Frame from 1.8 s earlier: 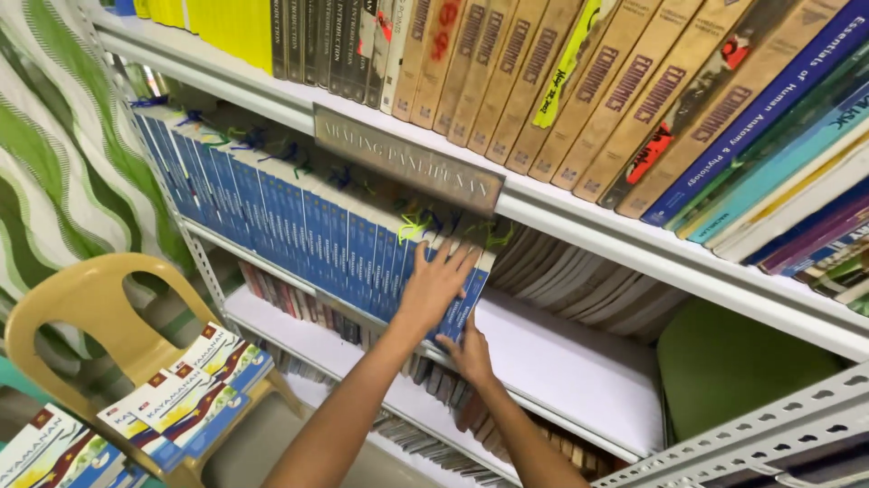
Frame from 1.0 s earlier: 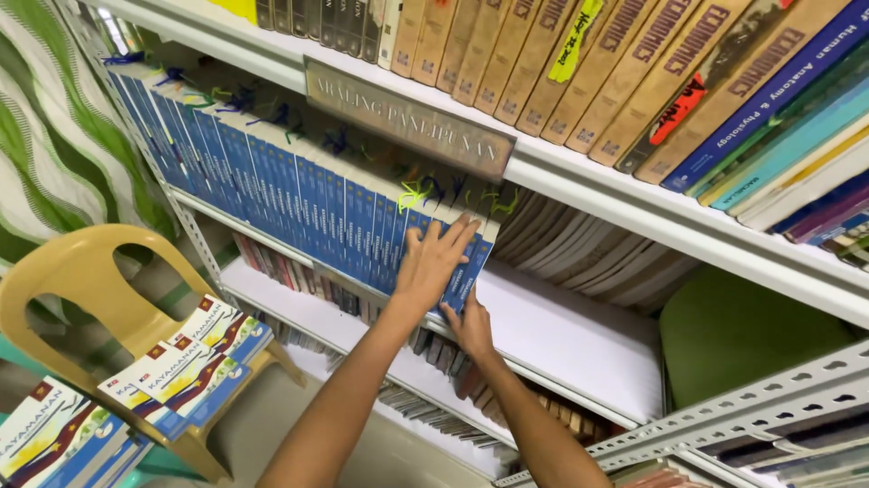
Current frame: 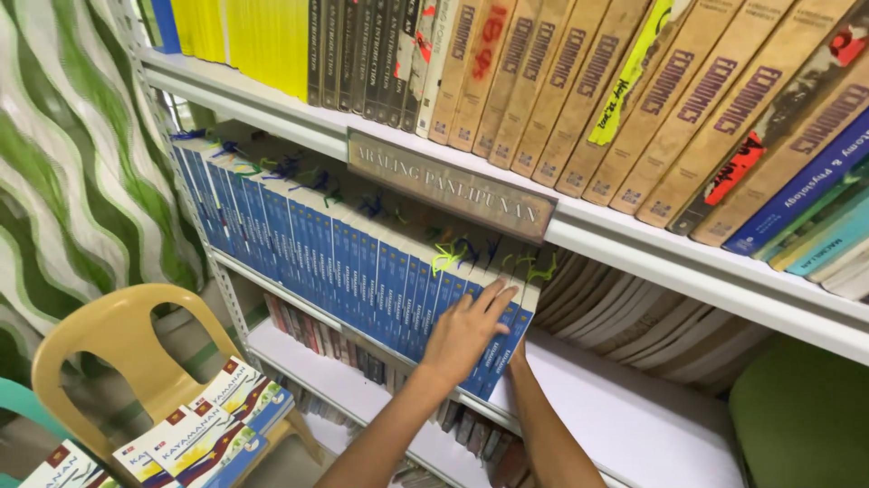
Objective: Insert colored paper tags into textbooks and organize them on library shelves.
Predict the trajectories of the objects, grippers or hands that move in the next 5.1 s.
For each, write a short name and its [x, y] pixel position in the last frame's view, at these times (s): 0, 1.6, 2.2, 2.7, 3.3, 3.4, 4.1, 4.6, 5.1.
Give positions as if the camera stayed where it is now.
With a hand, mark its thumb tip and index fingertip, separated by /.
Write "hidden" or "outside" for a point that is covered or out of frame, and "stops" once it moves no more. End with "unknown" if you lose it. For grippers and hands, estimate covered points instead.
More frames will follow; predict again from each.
red paper tag with green string: hidden outside outside outside outside outside [179, 465] [134, 430] [156, 427]
Kayamanan textbook: [201, 445] [201, 445] [201, 445] [201, 445] [201, 445] [201, 445] [201, 445] [191, 457] [179, 441]
left hand: [503, 335]/[511, 285] outside outside outside outside outside [165, 470]/[164, 476] [122, 436]/[121, 435] [142, 431]/[142, 428]

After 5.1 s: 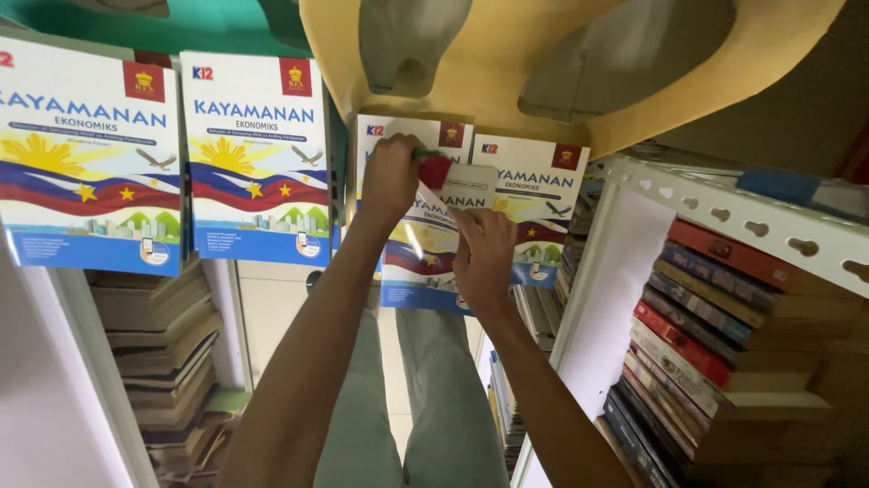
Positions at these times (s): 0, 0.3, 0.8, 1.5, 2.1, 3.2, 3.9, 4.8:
Kayamanan textbook: [433, 241] [435, 242] [434, 235] [433, 232] [423, 260] outside outside outside
left hand: [417, 153]/[421, 147] [406, 160]/[417, 149] [396, 173]/[410, 161] [398, 168]/[403, 163] [381, 303]/[354, 267] outside outside outside
right hand: [463, 226]/[452, 210] [482, 206]/[474, 187] [477, 200]/[487, 162] [480, 183]/[500, 162] [438, 317]/[452, 314] outside outside outside

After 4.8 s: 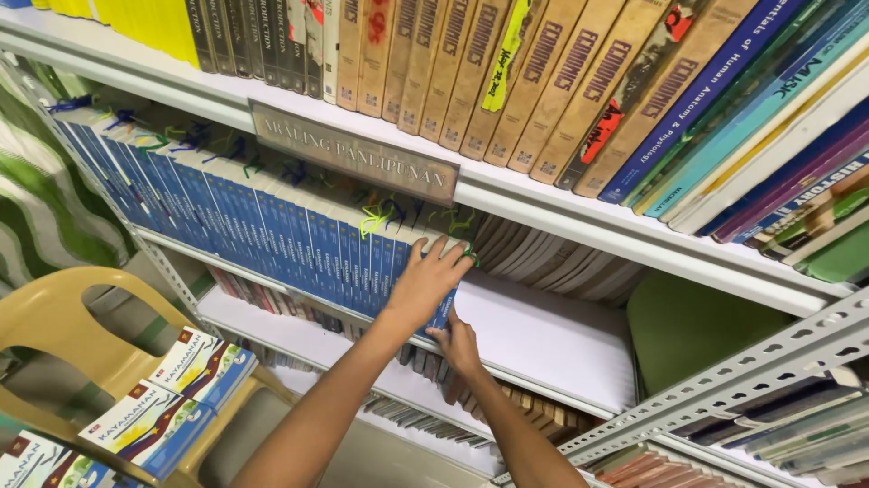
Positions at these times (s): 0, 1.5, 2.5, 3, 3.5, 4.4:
black paper tag with orange string: hidden hidden outside outside [87, 470] [83, 487]
Kayamanan textbook: [43, 468] [43, 468] [43, 468] [43, 468] [43, 468] outside
left hand: [451, 281]/[466, 258] outside outside outside outside outside
right hand: [427, 330]/[447, 297] outside outside outside [119, 448]/[125, 453] [97, 470]/[102, 470]

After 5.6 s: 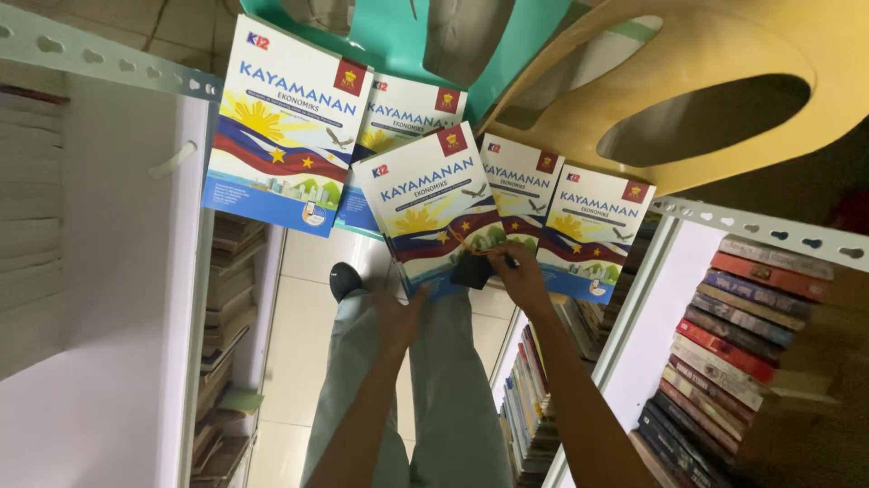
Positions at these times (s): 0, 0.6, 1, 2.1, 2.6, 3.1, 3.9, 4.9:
black paper tag with orange string: [471, 270] [443, 111] [397, 113] hidden [392, 137] [387, 134] hidden hidden
Kayamanan textbook: [434, 210] [444, 207] [432, 203] [432, 204] [427, 209] [428, 208] [431, 213] [441, 378]
left hand: [425, 282]/[396, 270] [405, 174]/[382, 140] [392, 159]/[377, 131] [383, 148]/[380, 142] [388, 144]/[380, 134] [383, 131]/[378, 137] [402, 235]/[364, 211] [401, 407]/[409, 374]
right hand: [492, 255]/[494, 250] [473, 105]/[470, 98] [414, 90]/[406, 86] [400, 139]/[397, 134] [394, 125]/[397, 123] [397, 132]/[398, 134] [469, 213]/[490, 194] [469, 419]/[489, 390]

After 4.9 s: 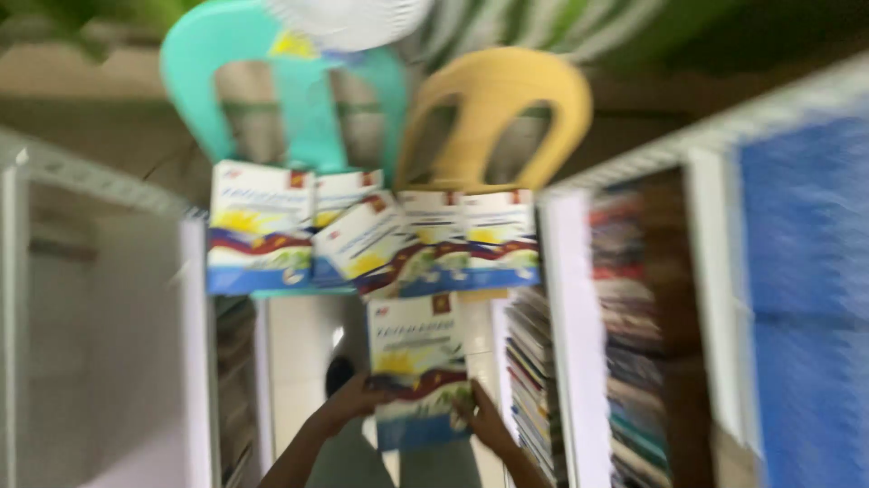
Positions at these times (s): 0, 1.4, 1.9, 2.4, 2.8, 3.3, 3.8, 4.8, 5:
Kayamanan textbook: [418, 370] outside outside outside outside outside outside outside outside
left hand: [394, 399]/[395, 379] outside outside outside outside outside outside outside outside
right hand: [456, 405]/[466, 381] outside outside outside outside outside outside outside outside

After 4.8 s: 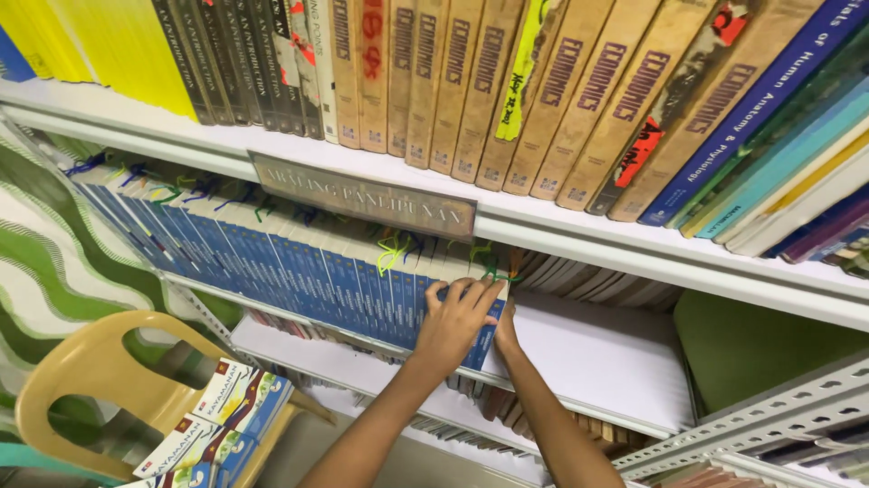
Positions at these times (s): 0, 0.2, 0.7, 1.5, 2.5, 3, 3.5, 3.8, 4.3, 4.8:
left hand: [495, 321]/[501, 279] [494, 324]/[499, 282] [482, 325]/[476, 281] outside outside outside outside outside outside outside
right hand: [490, 292]/[484, 285] [498, 322]/[499, 305] [501, 328]/[490, 308] outside/[276, 473] outside outside outside outside [176, 476]/[173, 456] [117, 487]/outside

